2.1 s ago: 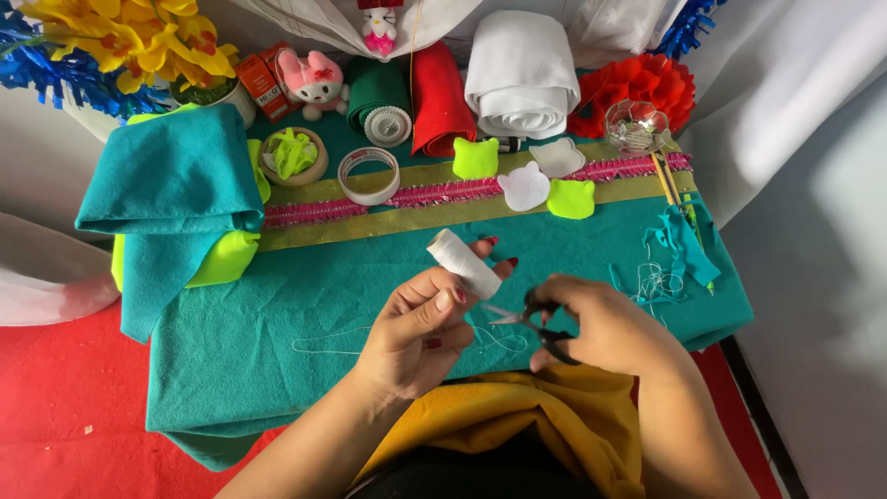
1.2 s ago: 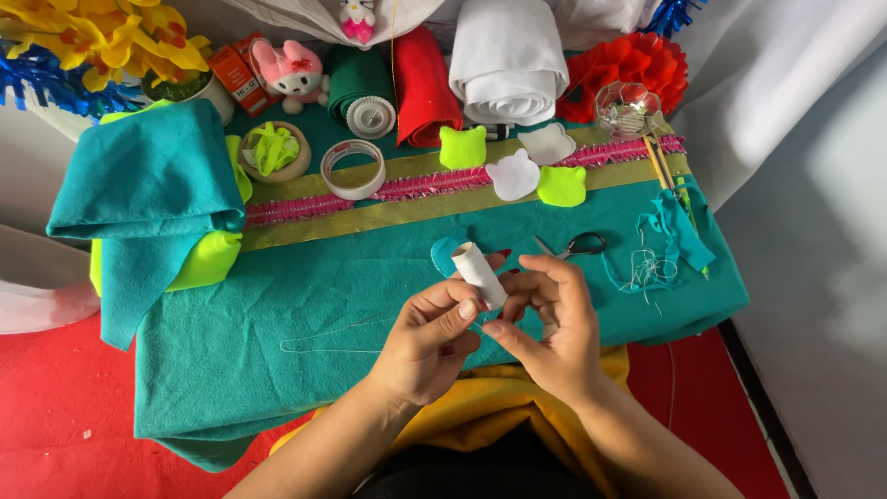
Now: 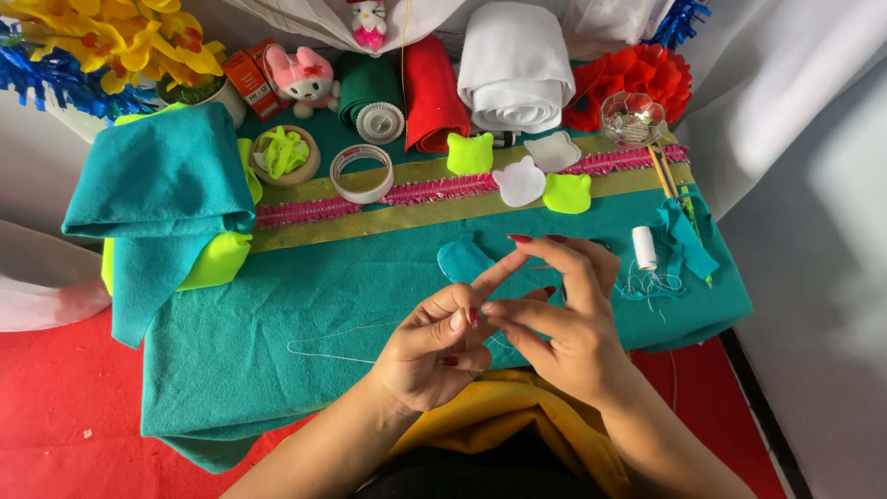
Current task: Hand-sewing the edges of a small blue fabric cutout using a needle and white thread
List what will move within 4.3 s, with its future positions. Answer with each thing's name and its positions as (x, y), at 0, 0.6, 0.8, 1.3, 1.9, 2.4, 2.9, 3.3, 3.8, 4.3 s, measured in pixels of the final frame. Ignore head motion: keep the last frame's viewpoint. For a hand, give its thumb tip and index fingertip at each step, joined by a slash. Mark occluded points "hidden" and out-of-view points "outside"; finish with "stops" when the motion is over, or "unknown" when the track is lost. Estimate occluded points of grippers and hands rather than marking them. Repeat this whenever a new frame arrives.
left hand: (465, 321)/(463, 325) (467, 319)/(466, 320) (469, 309)/(467, 315) (490, 311)/(494, 312) (494, 337)/(490, 300) (502, 339)/(499, 306) (500, 342)/(500, 315) (501, 334)/(517, 341) (501, 328)/(517, 338) (505, 338)/(515, 341)
right hand: (488, 312)/(485, 311) (477, 296)/(481, 312) (493, 307)/(500, 307) (514, 306)/(507, 305) (516, 310)/(508, 308) (513, 323)/(494, 328) (521, 310)/(521, 314) (533, 307)/(524, 285) (533, 328)/(523, 313) (517, 328)/(515, 326)

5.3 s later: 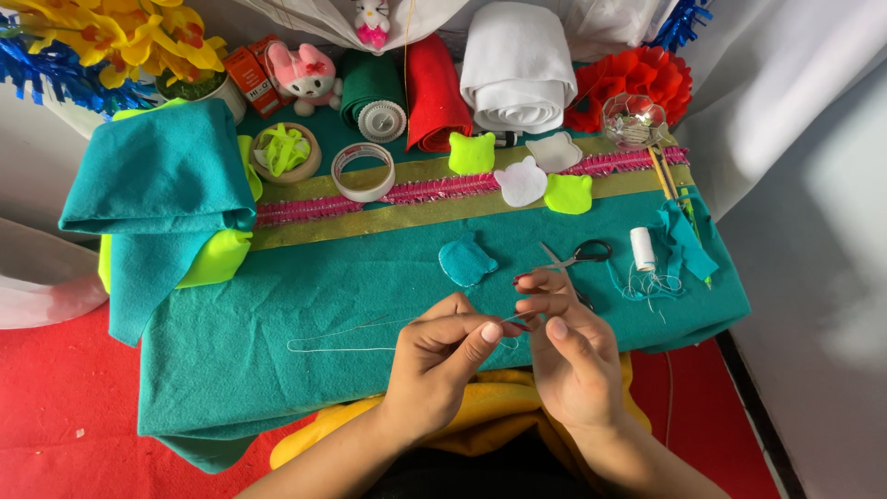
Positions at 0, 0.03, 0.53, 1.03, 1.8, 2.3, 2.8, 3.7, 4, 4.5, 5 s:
needle with white thread: (335, 349) (335, 349) (336, 348) (337, 349) (517, 319) (592, 303) (564, 277) (462, 304) (460, 306) (466, 305) (469, 305)
left hand: (499, 330)/(515, 329) (498, 330)/(516, 328) (499, 332)/(515, 322) (500, 334)/(515, 327) (468, 331)/(480, 342) (374, 305)/(379, 318) (335, 285)/(341, 286) (566, 336)/(604, 352) (585, 340)/(600, 358) (581, 349)/(599, 361) (567, 396)/(572, 398)
right hand: (554, 325)/(524, 310) (551, 327)/(521, 312) (531, 319)/(520, 319) (535, 314)/(527, 316) (725, 268)/(718, 269) unknown

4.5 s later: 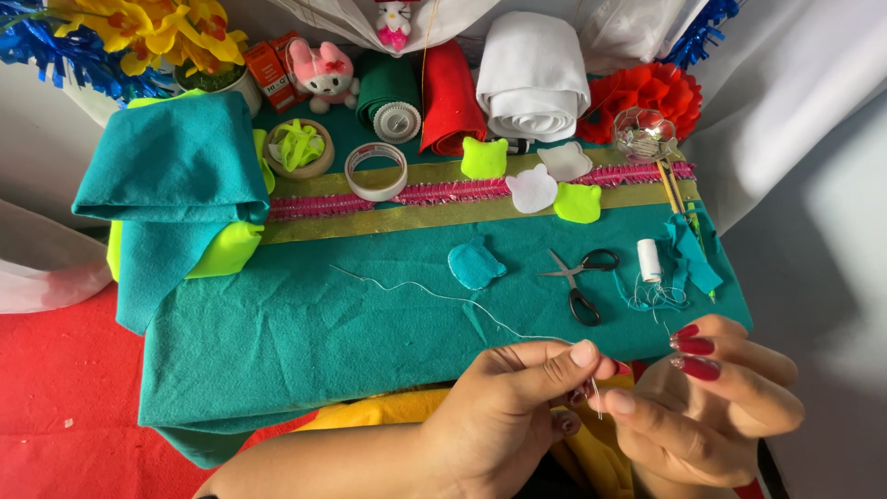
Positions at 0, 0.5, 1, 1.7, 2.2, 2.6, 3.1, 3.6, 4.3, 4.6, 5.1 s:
needle with white thread: (478, 306) (484, 306) (439, 314) (438, 314) (433, 311) (422, 293) (408, 289) (488, 332) (465, 354) (393, 290) (422, 295)
left hand: (591, 353)/(608, 366) (579, 398)/(583, 400) (546, 412)/(548, 404) (559, 417)/(570, 406) (554, 389)/(571, 384) (546, 361)/(564, 361) (516, 299)/(530, 302) (472, 275)/(477, 291) (476, 302)/(456, 238) (494, 317)/(500, 231) (526, 333)/(523, 362)
right hand: (613, 362)/(611, 411) (607, 408)/(598, 416) (551, 422)/(554, 431) (581, 412)/(590, 406) (595, 399)/(572, 387) (579, 358)/(555, 361) (540, 376)/(514, 382) (508, 387)/(513, 428) (560, 366)/(526, 330) (573, 347)/(559, 338) (542, 326)/(539, 322)

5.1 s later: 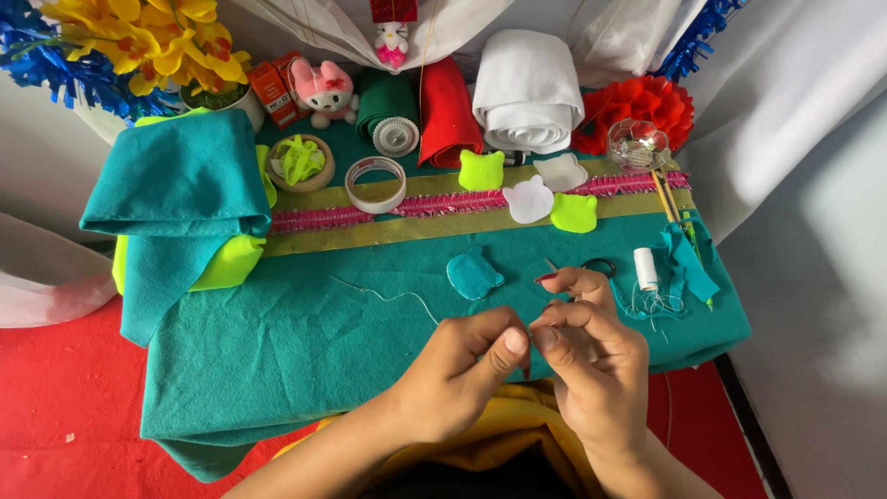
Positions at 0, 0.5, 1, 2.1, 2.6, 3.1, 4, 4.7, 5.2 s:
black-handled scissors: (582, 269) (582, 269) (579, 292) (583, 297) (589, 388) (579, 387) (679, 332) (653, 362) (668, 361)
needle with white thread: (423, 304) (422, 302) (427, 304) (436, 302) (443, 304) (440, 301) (450, 309) stops
left hand: (524, 339)/(522, 369) (509, 335)/(491, 375) (537, 340)/(556, 338) (542, 342)/(562, 361) (559, 356)/(564, 383) (552, 347)/(549, 374) (621, 334)/(629, 345) (601, 352)/(617, 349) (610, 357)/(624, 354)
right hand: (541, 333)/(538, 329) (665, 299)/(624, 316) (582, 317)/(603, 282) (584, 318)/(599, 313) (560, 445)/(569, 393) (542, 434)/(580, 392) (631, 347)/(680, 325) (611, 364)/(656, 359) (625, 357)/(662, 361)

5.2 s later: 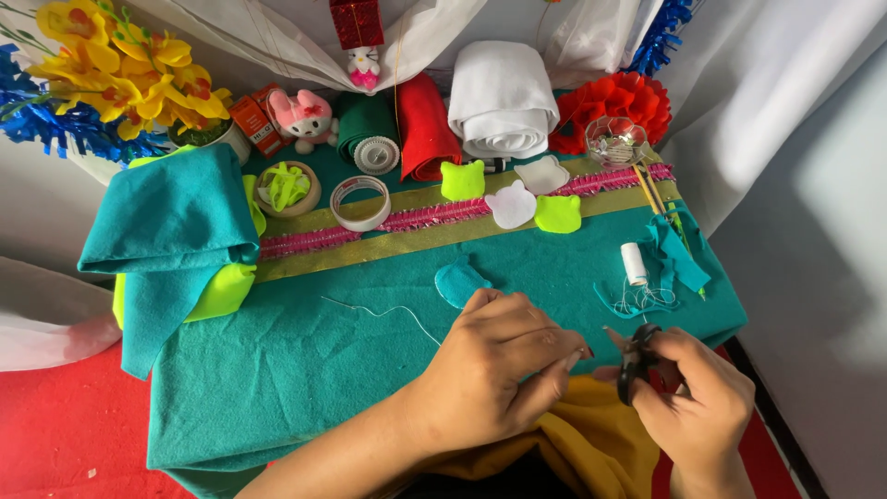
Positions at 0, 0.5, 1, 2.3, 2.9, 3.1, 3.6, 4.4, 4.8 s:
black-handled scissors: (631, 356) (612, 363) (647, 359) (615, 354) (597, 377) (639, 340) (569, 247) (544, 253) (544, 253)
needle with white thread: (414, 317) (410, 319) (409, 318) (406, 320) (434, 357) (406, 351) (359, 342) (389, 369) (418, 296)
left hand: (571, 356)/(585, 352) (563, 356)/(580, 349) (561, 357)/(579, 349) (561, 352)/(574, 345) (439, 301)/(452, 336) (308, 279)/(314, 319) (232, 362)/(224, 346) (217, 289)/(247, 264) (100, 267)/(144, 260)
right hand: (604, 355)/(639, 356) (591, 362)/(633, 356) (609, 358)/(665, 351) (620, 351)/(636, 351) (609, 394)/(624, 400) (625, 356)/(665, 374) (571, 290)/(577, 268) (464, 444)/(466, 452) (625, 322)/(617, 343)

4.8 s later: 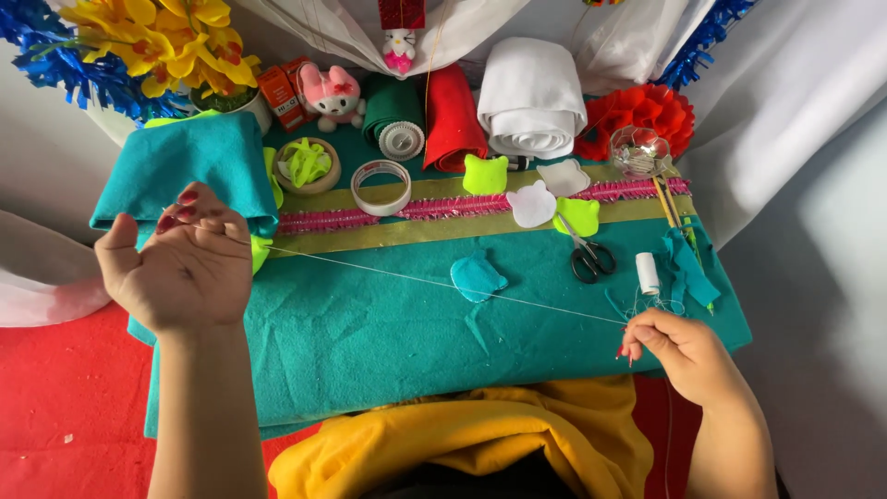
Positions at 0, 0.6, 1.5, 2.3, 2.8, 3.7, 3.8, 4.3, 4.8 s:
needle with white thread: (443, 284) (568, 364) (522, 360) (383, 363) stops
small blue fabric cutout: (478, 276) (478, 276) (508, 320) (532, 355) (508, 321) (508, 319) (509, 319) (498, 309) (500, 310)
left hand: (128, 223)/(170, 221) (420, 297)/(415, 301) (491, 316)/(485, 320) (508, 360)/(513, 303) (513, 371)/(506, 351) (518, 369)/(508, 341) (520, 370)/(510, 342) (511, 360)/(501, 333) (512, 364)/(502, 336)
right hand: (639, 329)/(629, 348) (786, 354)/(789, 333) (581, 376)/(583, 366) (563, 371)/(560, 369) (543, 382)/(541, 370) (536, 376)/(532, 371) (535, 376)/(533, 370) (532, 366)/(531, 363) (536, 367)/(533, 365)

